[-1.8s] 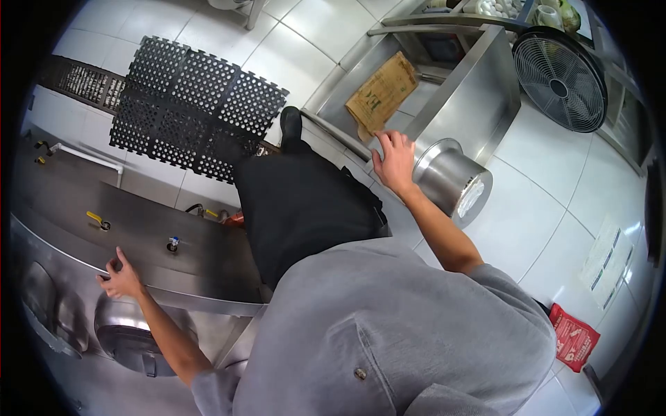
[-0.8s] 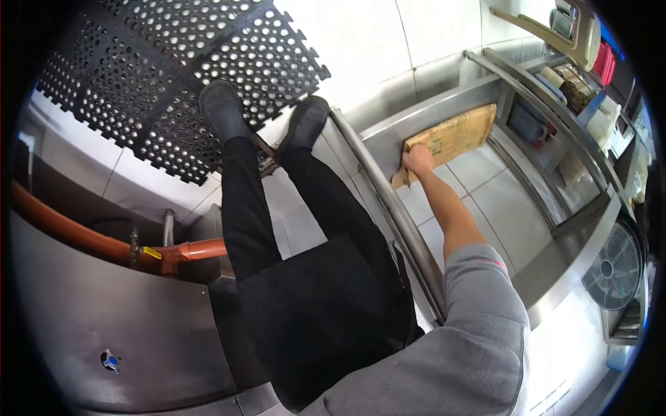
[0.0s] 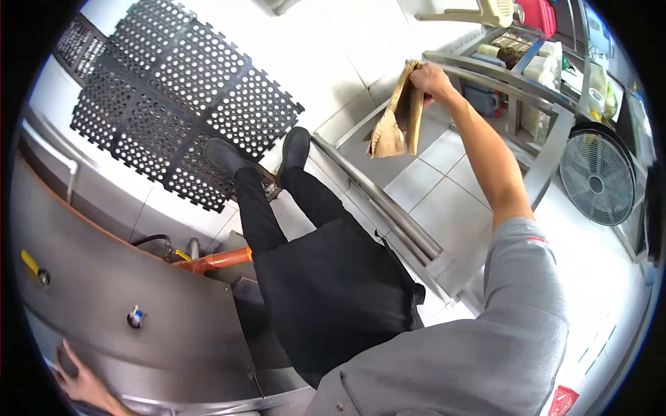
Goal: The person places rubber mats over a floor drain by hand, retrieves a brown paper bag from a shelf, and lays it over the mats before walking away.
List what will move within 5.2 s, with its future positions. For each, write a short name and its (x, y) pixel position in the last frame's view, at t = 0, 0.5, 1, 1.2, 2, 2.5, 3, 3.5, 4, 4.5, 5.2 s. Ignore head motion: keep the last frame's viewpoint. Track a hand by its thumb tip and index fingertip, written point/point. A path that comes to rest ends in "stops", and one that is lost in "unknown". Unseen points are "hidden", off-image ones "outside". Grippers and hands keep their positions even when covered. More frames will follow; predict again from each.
flattened brown cardboard bag with green print: (399, 116) (270, 152) (239, 170) (234, 190) (173, 171) (149, 82) (149, 82) (180, 117) (132, 125) (160, 125) (139, 157)
right hand: (416, 77)/(417, 86) (356, 99)/(347, 101) (335, 185)/(328, 188) (338, 201)/(316, 199) (243, 216)/(252, 206) (214, 221)/(212, 200) (286, 132)/(289, 127) (253, 100)/(270, 84) (286, 100)/(291, 95) (268, 117)/(274, 108) (233, 80)/(224, 63)

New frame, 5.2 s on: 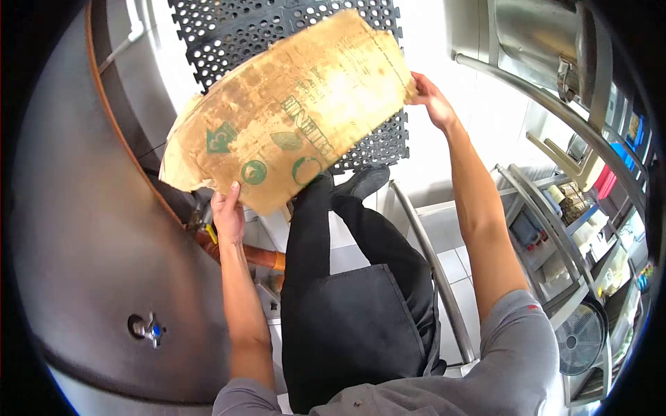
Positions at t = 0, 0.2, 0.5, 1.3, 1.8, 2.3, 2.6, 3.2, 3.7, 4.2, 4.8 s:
flattened brown cardboard bag with green print: (291, 112) (297, 126) (288, 77) (290, 38) stops
left hand: (233, 182)/(235, 172) (196, 166)/(204, 150) (205, 86)/(209, 84) (278, 179)/(259, 178) (144, 295)/(143, 254) unknown
right hand: (410, 102)/(407, 73) (428, 127)/(428, 92) (375, 69)/(386, 57) (419, 172)/(432, 156) (475, 228)/(477, 205) (588, 222)/(583, 195) (582, 236)/(577, 207) (503, 319)/(513, 293) (517, 355)/(532, 320) (467, 339)/(479, 315) (481, 343)/(492, 321)

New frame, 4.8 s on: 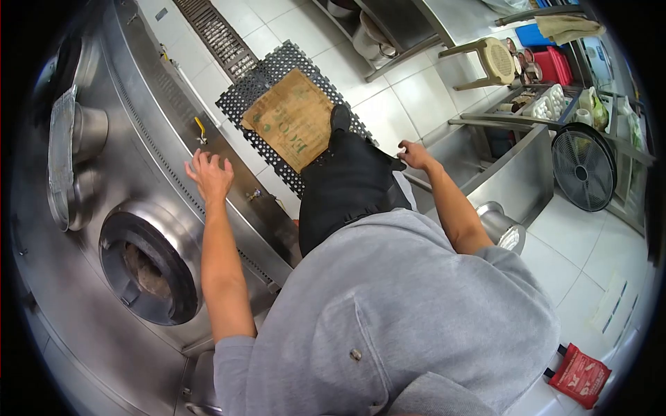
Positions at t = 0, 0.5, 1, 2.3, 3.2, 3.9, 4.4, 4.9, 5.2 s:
left hand: (225, 161)/(219, 158) (226, 161)/(218, 158) (228, 162)/(220, 159) (227, 167)/(218, 164) (211, 155)/(204, 155) (181, 38)/(181, 38) (173, 0)/(172, 3) outside outside
right hand: (398, 155)/(399, 147) (415, 177)/(416, 168) (395, 155)/(397, 148) (371, 106)/(372, 99) (348, 41)/(351, 42) (314, 95)/(320, 99) (285, 29)/(293, 33) outside/(256, 0) outside/(211, 3)

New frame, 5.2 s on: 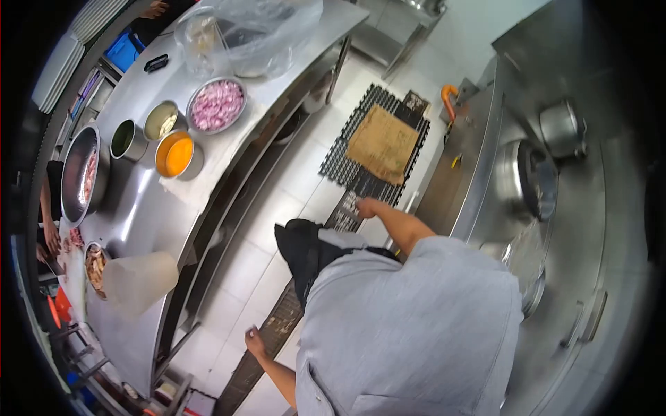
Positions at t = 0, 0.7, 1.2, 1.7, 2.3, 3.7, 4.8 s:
left hand: (253, 325)/(252, 326) (254, 386)/(261, 385) (282, 394)/(287, 390) outside/(249, 415) (162, 406)/(167, 406) (69, 331)/(72, 332) (94, 381)/(95, 380)
right hand: (358, 216)/(359, 212) (245, 268)/(242, 266) (195, 350)/(190, 345) (168, 413)/(165, 409) (116, 386)/(113, 380) (51, 289)/(51, 285) (69, 341)/(69, 339)

